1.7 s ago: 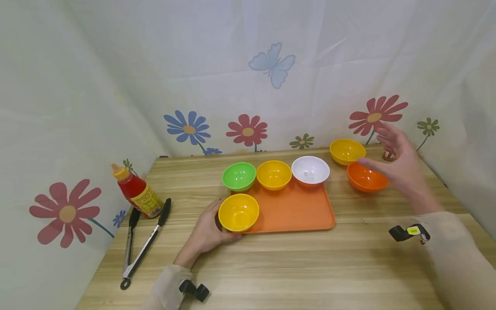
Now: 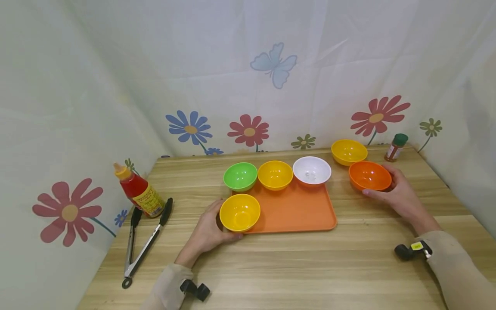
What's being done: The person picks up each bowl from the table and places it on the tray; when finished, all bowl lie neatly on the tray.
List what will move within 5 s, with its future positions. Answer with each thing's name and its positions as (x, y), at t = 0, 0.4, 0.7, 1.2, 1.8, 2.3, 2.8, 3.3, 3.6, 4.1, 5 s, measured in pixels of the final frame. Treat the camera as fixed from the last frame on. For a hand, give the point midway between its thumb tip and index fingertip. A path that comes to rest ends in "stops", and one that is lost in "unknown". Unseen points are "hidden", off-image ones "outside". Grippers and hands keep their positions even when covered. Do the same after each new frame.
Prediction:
orange plastic bowl: (370, 177) (369, 175) (364, 171) (351, 170) (332, 173) (314, 180) (295, 187) (284, 198) (281, 204) (281, 207) (281, 209)
right hand: (365, 175) (364, 173) (360, 169) (347, 169) (327, 172) (310, 179) (292, 186) (282, 196) (279, 200) stops

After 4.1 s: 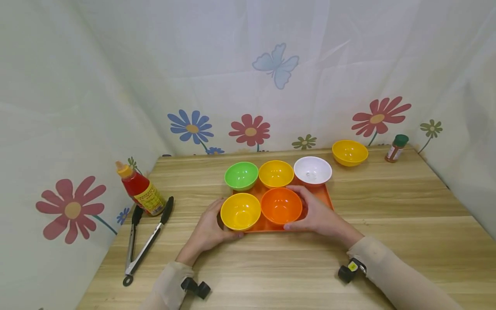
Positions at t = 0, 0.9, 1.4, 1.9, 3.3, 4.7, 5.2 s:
right hand: (279, 205) (281, 203) (289, 192) (311, 168) (348, 143) (346, 152) (347, 152)

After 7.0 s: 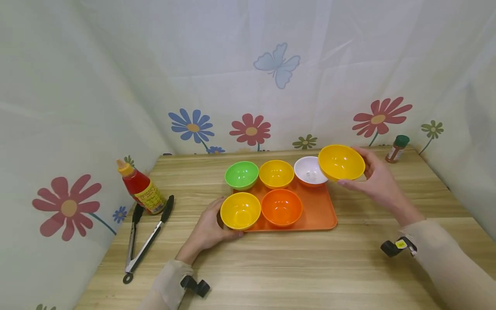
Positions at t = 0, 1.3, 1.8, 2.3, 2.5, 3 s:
yellow plastic bowl: (341, 164) (327, 199) (325, 203) stops
right hand: (337, 163) (323, 197) stops

